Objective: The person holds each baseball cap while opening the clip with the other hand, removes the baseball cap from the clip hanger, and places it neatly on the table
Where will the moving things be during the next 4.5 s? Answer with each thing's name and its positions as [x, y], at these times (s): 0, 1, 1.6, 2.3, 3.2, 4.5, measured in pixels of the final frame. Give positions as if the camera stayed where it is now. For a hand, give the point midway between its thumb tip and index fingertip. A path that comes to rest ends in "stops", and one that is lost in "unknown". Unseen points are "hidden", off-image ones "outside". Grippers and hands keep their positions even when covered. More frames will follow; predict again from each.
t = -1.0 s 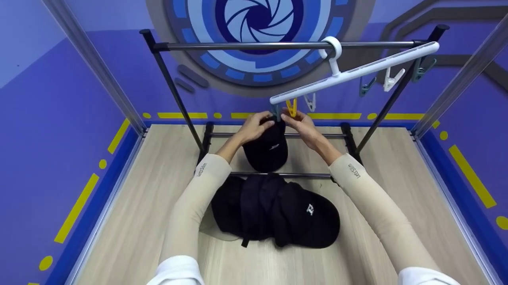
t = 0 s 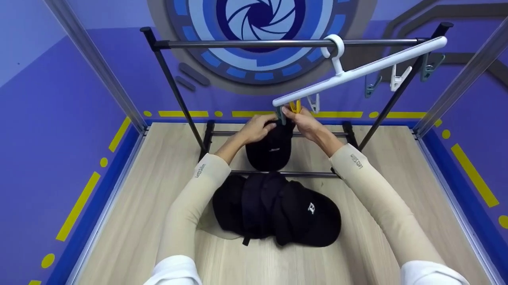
black baseball cap with small white lettering: [268, 146] [269, 147] [269, 146] [268, 141] [268, 140] [330, 216]
white clip hanger with colored clips: [353, 74] [354, 77] [342, 84] stops
left hand: [280, 127] [282, 131] [279, 125] [274, 119] [276, 111] [349, 195]
right hand: [285, 113] [282, 108] [292, 119] [310, 133] [329, 145] [363, 155]

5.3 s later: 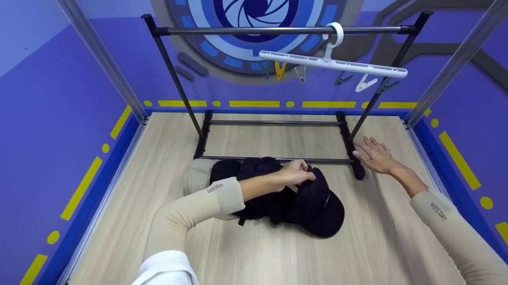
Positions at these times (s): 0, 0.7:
left hand: [313, 179] [302, 178]

